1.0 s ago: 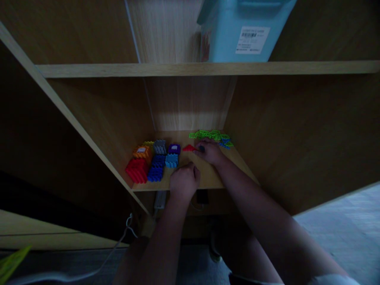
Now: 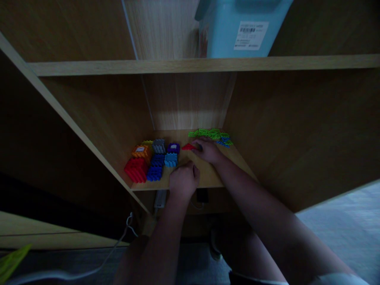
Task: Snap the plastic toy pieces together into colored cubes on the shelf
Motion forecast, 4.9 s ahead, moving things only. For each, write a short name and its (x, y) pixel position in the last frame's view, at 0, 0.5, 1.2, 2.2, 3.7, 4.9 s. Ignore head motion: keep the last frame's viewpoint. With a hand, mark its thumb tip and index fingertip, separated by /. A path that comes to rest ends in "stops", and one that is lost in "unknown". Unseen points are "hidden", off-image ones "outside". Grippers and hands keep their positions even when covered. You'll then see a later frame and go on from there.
blue triangle piece: hidden hidden hidden (202, 147) (200, 154) (189, 155)
left hand: (194, 168)/(192, 170) (194, 168)/(192, 170) (194, 168)/(192, 171) (193, 168)/(193, 170) (204, 173)/(202, 161) (200, 169)/(196, 164)
right hand: (192, 150)/(192, 144) (193, 150)/(192, 148) (195, 147)/(193, 145) (205, 144)/(201, 144) (209, 144)/(207, 146) (202, 155)/(200, 153)

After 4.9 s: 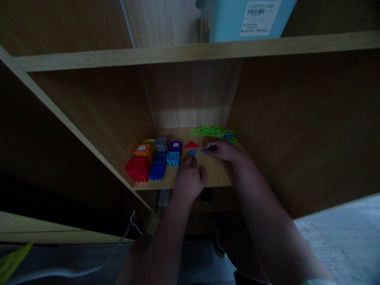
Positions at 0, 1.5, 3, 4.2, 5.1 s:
blue triangle piece: (207, 150) (203, 157) (199, 153) (196, 155) (196, 155)
left hand: (203, 168)/(199, 162) (207, 172)/(207, 168) (199, 165)/(197, 159) (195, 170)/(197, 170) (195, 170)/(196, 169)
right hand: (205, 153)/(204, 151) (199, 153)/(200, 153) (201, 155)/(201, 152) (196, 158)/(196, 155) (196, 160)/(195, 154)

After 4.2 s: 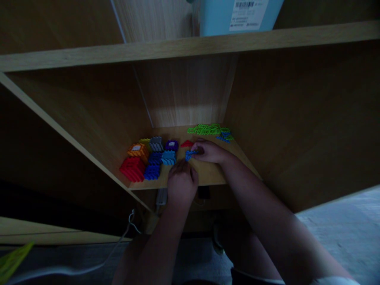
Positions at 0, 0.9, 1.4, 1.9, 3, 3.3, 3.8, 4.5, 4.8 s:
right hand: (192, 157)/(192, 154) (192, 159)/(191, 153) (194, 156)/(193, 154) (194, 156)/(193, 154) (192, 154)/(194, 151) (191, 153)/(194, 151) (215, 137)/(218, 136) (221, 140)/(221, 137) (222, 139)/(221, 139)

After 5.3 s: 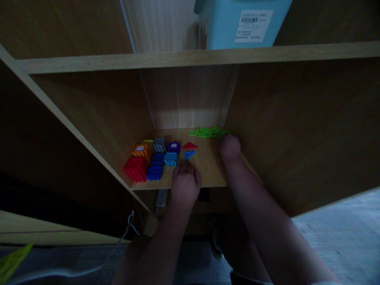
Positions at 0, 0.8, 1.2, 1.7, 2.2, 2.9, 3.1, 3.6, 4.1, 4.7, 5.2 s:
blue triangle piece: hidden (202, 143) (201, 146) (202, 147) (202, 142) (190, 152) stops
right hand: (224, 142)/(221, 143) (209, 145)/(202, 142) (205, 149)/(203, 147) (206, 149)/(205, 147) (206, 144)/(207, 141) (194, 153)/(193, 149) stops

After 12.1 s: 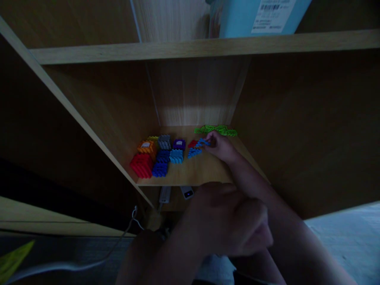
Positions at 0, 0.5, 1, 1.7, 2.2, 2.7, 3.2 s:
blue triangle piece: (203, 142) (197, 147) stops
left hand: (251, 212)/(248, 220) (226, 188)/(223, 188) stops
right hand: (204, 146)/(208, 141) (197, 151)/(199, 146) (196, 153)/(197, 148) stops

